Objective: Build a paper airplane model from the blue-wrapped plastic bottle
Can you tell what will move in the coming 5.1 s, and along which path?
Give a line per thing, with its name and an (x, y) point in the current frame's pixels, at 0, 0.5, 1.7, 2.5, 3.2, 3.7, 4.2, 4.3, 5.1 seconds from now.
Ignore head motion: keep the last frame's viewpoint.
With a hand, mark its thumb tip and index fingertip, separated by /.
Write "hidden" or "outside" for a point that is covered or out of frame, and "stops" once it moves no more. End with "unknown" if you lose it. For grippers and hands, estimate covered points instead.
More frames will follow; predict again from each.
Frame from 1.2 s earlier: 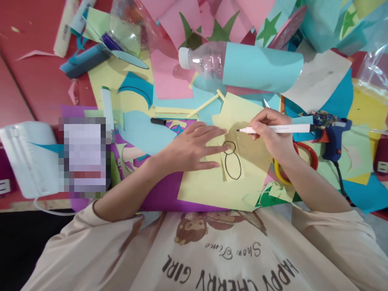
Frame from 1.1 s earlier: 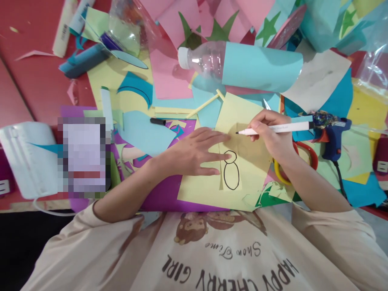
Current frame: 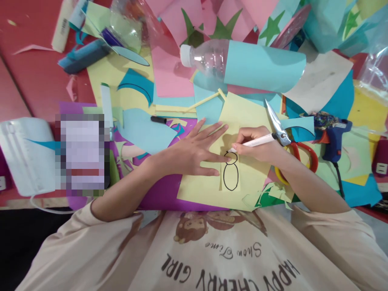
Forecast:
white marker pen: (257, 141) (254, 141) (258, 133) (265, 132) (277, 128) (260, 142) (260, 147) (261, 145) (261, 133)
right hand: (230, 147)/(244, 150) (229, 142)/(237, 144) (235, 128)/(244, 132) (243, 124)/(254, 132) (253, 124)/(261, 133) (236, 145)/(241, 144) (235, 150)/(241, 150) (237, 148)/(243, 147) (237, 130)/(242, 131)

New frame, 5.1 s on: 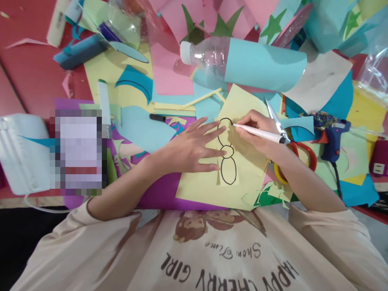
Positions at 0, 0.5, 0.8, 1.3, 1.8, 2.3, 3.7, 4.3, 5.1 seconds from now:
white marker pen: (261, 133) (262, 136) (261, 139) (260, 143) (261, 145) (268, 128) (230, 135) (208, 110) (166, 63)
black marker cap: (157, 117) (157, 117) (157, 117) (157, 117) (157, 117) (157, 119) (199, 132) (171, 114) (158, 91)
left hand: (216, 164)/(226, 156) (217, 165)/(226, 155) (217, 165)/(226, 155) (217, 165)/(226, 156) (218, 165)/(224, 157) (158, 119)/(162, 116) (217, 135)/(215, 129) (194, 110)/(193, 109) (207, 136)/(210, 134)
right hand: (236, 129)/(241, 131) (237, 135)/(242, 137) (236, 139)/(242, 141) (235, 146)/(242, 147) (234, 153)/(239, 152) (244, 130)/(243, 124) (235, 136)/(229, 133) (256, 114)/(240, 115) (232, 138)/(228, 132)

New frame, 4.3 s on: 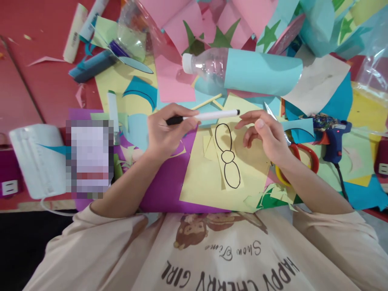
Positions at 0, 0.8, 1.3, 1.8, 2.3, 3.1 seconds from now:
white marker pen: (209, 116) (170, 74) stops
black marker cap: (175, 120) (162, 99) stops
yellow paper strip with propeller drawing: (227, 156) (227, 156) (225, 145) (220, 134) (227, 109) (188, 129)
left hand: (196, 117)/(195, 115) (208, 140)/(211, 138) (219, 154)/(221, 146) (216, 142)/(215, 136) (230, 154)/(221, 153) (224, 131)/(219, 147)
right hand: (255, 119)/(240, 120) (233, 141)/(229, 136) (231, 142)/(233, 140) (231, 154)/(241, 143) (236, 139)/(261, 143) (297, 168)/(294, 150)

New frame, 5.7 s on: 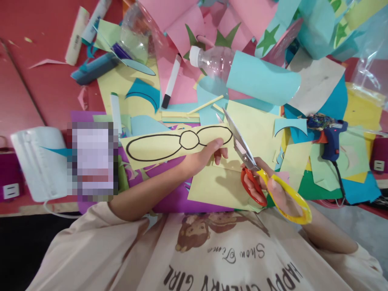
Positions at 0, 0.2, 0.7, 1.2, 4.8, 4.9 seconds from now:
yellow paper strip with propeller drawing: (184, 141) (184, 141) (184, 132) (185, 124) (208, 119) (210, 118)
scissors with red and yellow handles: (252, 164) (253, 165) (255, 166) hidden hidden (262, 170)
left hand: (217, 139)/(224, 159) (216, 139)/(224, 158) (222, 138)/(223, 157) (221, 137)/(219, 150) (228, 143)/(224, 151) (227, 142)/(224, 148)

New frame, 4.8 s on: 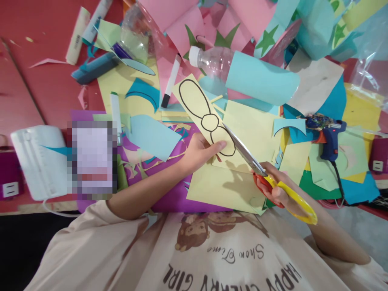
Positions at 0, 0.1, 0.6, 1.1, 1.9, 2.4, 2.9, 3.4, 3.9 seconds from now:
yellow paper strip with propeller drawing: (207, 119) (210, 117) (212, 119) (215, 119) (216, 121) (217, 122) (219, 124) stops
scissors with red and yellow handles: hidden (261, 169) (264, 171) (264, 172) (268, 175) stops
left hand: (227, 142)/(223, 150) (226, 141)/(223, 147) (220, 136)/(219, 144) (222, 136)/(217, 146) (221, 138)/(215, 146) unknown

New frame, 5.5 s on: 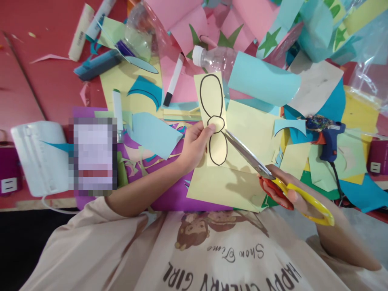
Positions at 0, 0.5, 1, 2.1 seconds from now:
yellow paper strip with propeller drawing: (215, 121) (218, 125) (219, 132) (216, 134)
scissors with red and yellow handles: (267, 172) (257, 170) (251, 166) (251, 168)
left hand: (216, 123)/(212, 135) (221, 129)/(216, 142) (229, 136)/(219, 152) (231, 140)/(219, 153)
right hand: (291, 195)/(260, 182) (284, 198)/(251, 183) (285, 187)/(242, 176) (279, 180)/(241, 178)

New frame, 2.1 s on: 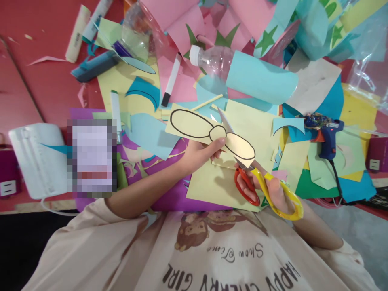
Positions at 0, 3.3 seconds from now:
scissors with red and yellow handles: (250, 167) (261, 169)
right hand: (278, 179)/(240, 178) (283, 196)/(252, 175)

